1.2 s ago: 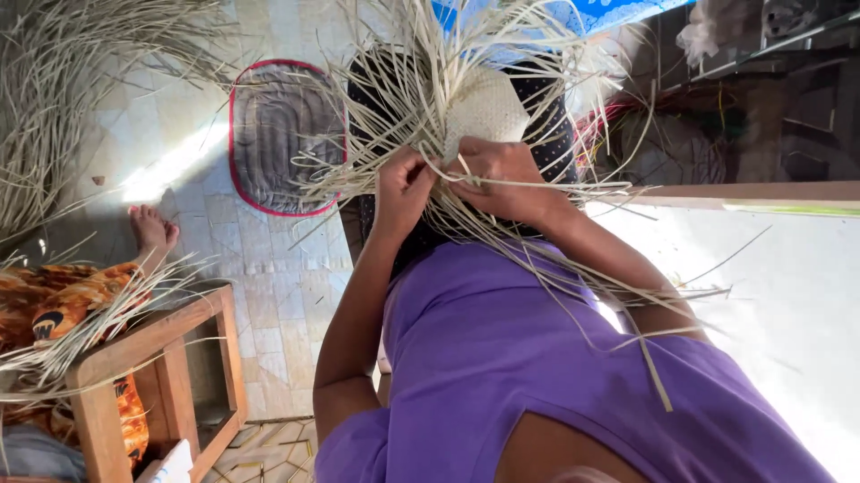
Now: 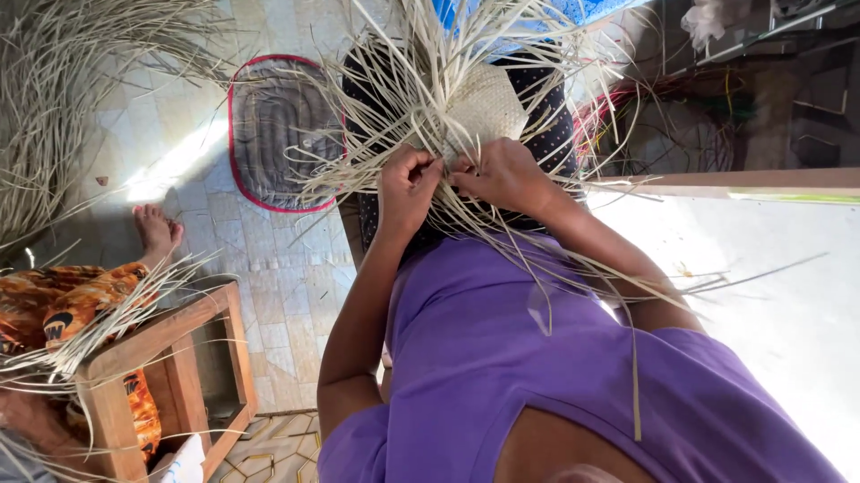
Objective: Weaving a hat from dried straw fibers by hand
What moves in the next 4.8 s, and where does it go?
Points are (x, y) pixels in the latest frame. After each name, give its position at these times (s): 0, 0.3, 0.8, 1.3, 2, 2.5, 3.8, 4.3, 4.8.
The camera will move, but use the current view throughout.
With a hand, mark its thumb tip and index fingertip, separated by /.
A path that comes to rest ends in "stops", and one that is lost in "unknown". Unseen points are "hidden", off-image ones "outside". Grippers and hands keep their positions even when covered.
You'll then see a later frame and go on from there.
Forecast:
left hand: (437, 159)/(434, 170) (439, 160)/(440, 166) (431, 159)/(431, 155) (430, 156)/(431, 163) (431, 147)/(434, 161) (433, 142)/(424, 155) (434, 145)/(432, 147) (434, 154)/(428, 151) (437, 152)/(434, 154)
right hand: (452, 180)/(462, 189) (451, 143)/(451, 156) (444, 139)/(441, 143) (430, 129)/(436, 134) (687, 118)/(579, 212) (441, 190)/(459, 196) (430, 178)/(453, 185) (449, 139)/(437, 144) (442, 141)/(451, 142)

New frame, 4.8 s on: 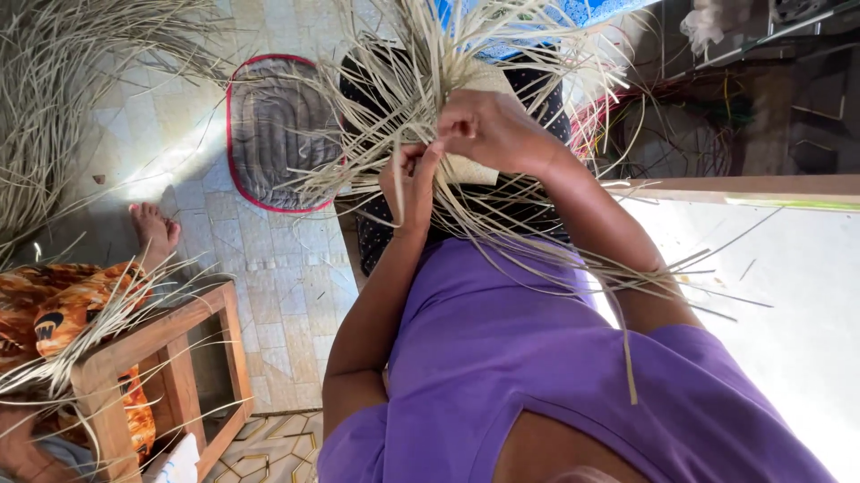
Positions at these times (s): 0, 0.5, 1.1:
left hand: (436, 151)/(433, 153) (435, 153)/(440, 166) (385, 162)/(395, 149)
right hand: (441, 140)/(451, 142) (347, 245)/(365, 241) (434, 164)/(460, 176)

